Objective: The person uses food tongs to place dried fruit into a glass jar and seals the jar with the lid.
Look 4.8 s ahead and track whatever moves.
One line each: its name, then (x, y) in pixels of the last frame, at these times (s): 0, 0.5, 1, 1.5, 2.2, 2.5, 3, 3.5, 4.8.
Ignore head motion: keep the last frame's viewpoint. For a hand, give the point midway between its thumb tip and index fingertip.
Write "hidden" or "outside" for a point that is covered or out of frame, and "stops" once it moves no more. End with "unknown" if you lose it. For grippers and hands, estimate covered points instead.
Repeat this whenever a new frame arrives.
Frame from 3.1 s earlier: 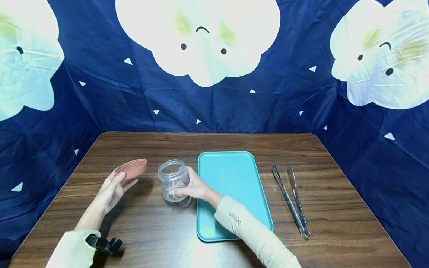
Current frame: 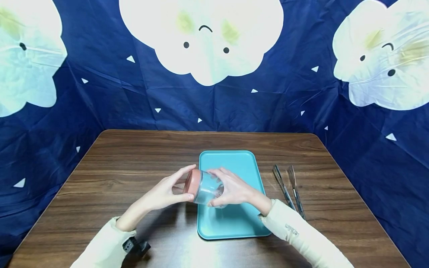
pink jar lid: (192, 185) (194, 185) (195, 187) (195, 187) (195, 188) (196, 189) (195, 188) (196, 188) (208, 177)
right hand: (201, 188) (202, 188) (202, 189) (203, 190) (203, 191) (203, 192) (203, 192) (203, 192) (212, 183)

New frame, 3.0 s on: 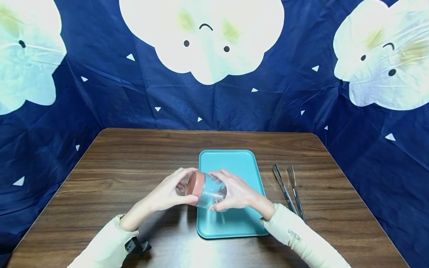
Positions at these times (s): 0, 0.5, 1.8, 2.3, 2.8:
clear glass jar: (212, 192) (212, 191) (213, 193) (202, 194) (186, 197)
pink jar lid: (195, 188) (196, 187) (208, 176) (200, 177) (185, 180)
left hand: (191, 185) (190, 185) (191, 179) (183, 179) (168, 182)
right hand: (203, 192) (203, 191) (212, 182) (203, 181) (188, 181)

